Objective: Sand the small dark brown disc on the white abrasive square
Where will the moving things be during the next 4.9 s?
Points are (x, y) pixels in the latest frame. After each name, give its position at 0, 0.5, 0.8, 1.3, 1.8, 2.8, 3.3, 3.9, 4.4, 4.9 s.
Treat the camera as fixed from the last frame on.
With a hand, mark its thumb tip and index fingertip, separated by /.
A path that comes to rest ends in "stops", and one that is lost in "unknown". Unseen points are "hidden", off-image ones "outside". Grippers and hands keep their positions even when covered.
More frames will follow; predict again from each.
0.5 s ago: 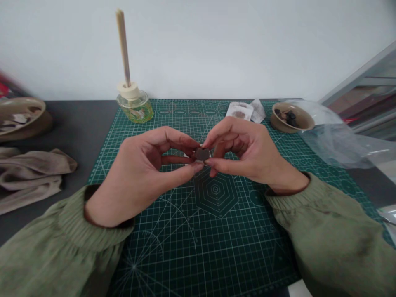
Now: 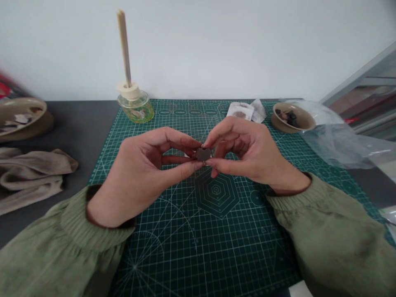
left hand: (207, 166)/(200, 151) (212, 166)/(200, 152) (216, 165)/(200, 151) (217, 166)/(200, 150) (215, 165)/(199, 149) (204, 162)/(200, 151) (204, 161)/(200, 150) (206, 165)/(198, 148) (215, 167)/(200, 150) (218, 169)/(200, 151)
right hand: (202, 182)/(206, 150) (201, 183)/(204, 150) (201, 181)/(204, 150) (201, 178)/(204, 149) (200, 176)/(203, 150) (195, 163)/(206, 143) (196, 167)/(207, 141) (194, 153)/(213, 154) (200, 151)/(212, 151) (198, 150)/(211, 150)

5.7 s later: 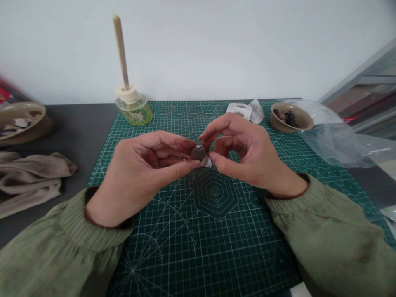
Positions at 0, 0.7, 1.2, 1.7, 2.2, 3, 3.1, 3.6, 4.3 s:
small dark brown disc: (199, 153) (199, 147) (199, 158) (199, 159) (201, 159) (201, 162) (201, 157) (206, 159) (198, 148)
left hand: (212, 166)/(194, 151) (207, 161)/(196, 149) (190, 165)/(192, 155) (189, 163)/(194, 154) (189, 164)/(194, 155) (190, 165)/(195, 157) (190, 165)/(195, 158) (189, 165)/(194, 157) (197, 149)/(195, 146)
right hand: (201, 159)/(201, 143) (196, 159)/(198, 147) (202, 161)/(197, 157) (199, 161)/(198, 158) (199, 160)/(199, 157) (200, 162)/(199, 160) (200, 161)/(199, 159) (201, 162)/(200, 160) (195, 180)/(201, 140)

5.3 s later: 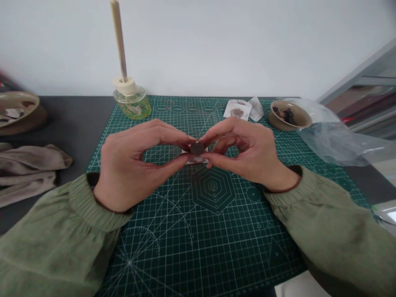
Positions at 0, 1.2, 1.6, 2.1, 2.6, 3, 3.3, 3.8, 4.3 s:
right hand: (195, 163)/(199, 147) (198, 156)/(201, 149) (200, 155)/(199, 150) (198, 156)/(205, 146) (200, 153)/(198, 148) (199, 153)/(199, 149) (198, 152)/(201, 146) (197, 154)/(194, 147) (189, 163)/(189, 151)

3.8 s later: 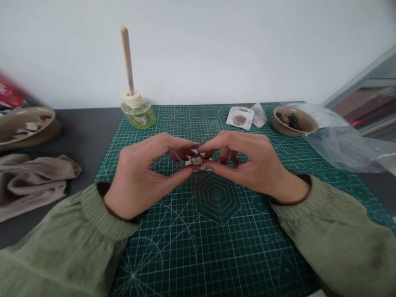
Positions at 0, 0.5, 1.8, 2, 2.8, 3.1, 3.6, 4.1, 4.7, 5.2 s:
small dark brown disc: (197, 159) (196, 161) (197, 158) (198, 163) (203, 161) (202, 159) (201, 159) (203, 165) (203, 166) (198, 166)
left hand: (200, 162)/(197, 151) (195, 161)/(202, 155) (194, 162)/(195, 159) (197, 165)/(198, 162) (195, 169)/(197, 157) (197, 168)/(198, 158) (195, 167)/(199, 161) (196, 168)/(200, 161) (195, 163)/(200, 168) (200, 162)/(201, 170)
right hand: (201, 163)/(198, 156) (193, 173)/(193, 160) (194, 164)/(202, 150) (193, 174)/(196, 154) (205, 160)/(201, 159) (200, 162)/(201, 159) (200, 162)/(199, 159) (199, 165)/(199, 163) stops

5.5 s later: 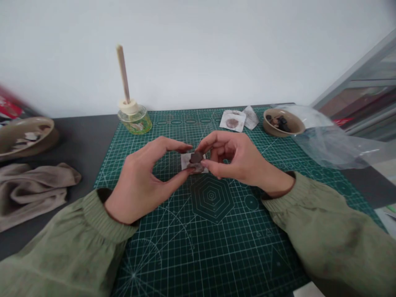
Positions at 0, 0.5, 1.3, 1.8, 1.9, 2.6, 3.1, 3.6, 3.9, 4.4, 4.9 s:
small dark brown disc: (196, 158) (196, 163) (196, 165) (197, 166) (197, 165) (194, 161) stops
left hand: (189, 166)/(190, 153) (191, 164)/(191, 165) (192, 166)/(197, 167) (191, 166)/(194, 169) (191, 167)/(194, 169) (194, 165)/(194, 163) (192, 164)/(194, 163) (192, 163)/(193, 162) (193, 164)/(194, 163) (192, 163)/(193, 162) (194, 163)/(191, 161)
right hand: (192, 178)/(198, 156) (194, 188)/(194, 158) (186, 170)/(192, 155) (186, 188)/(188, 157) (185, 185)/(188, 157) (189, 182)/(197, 156) stops

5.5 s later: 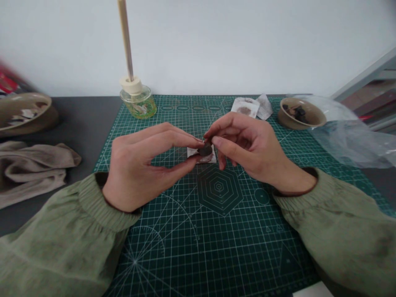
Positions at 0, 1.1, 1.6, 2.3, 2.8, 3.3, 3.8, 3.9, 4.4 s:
small dark brown disc: (205, 149) (204, 146) (204, 145) (203, 145) (207, 141) (206, 151) (206, 151) (206, 152) (206, 155)
left hand: (200, 152)/(206, 153) (204, 148)/(203, 147) (200, 144)/(199, 140) (212, 159)/(200, 142) (201, 152)/(198, 140) (193, 161)/(199, 150) stops
right hand: (198, 155)/(208, 140) (200, 158)/(207, 142) (197, 158)/(206, 142) (196, 157)/(206, 141) (207, 147)/(201, 143) (206, 155)/(199, 150) (205, 154)/(203, 151) (205, 153)/(204, 150) (202, 157)/(204, 154)

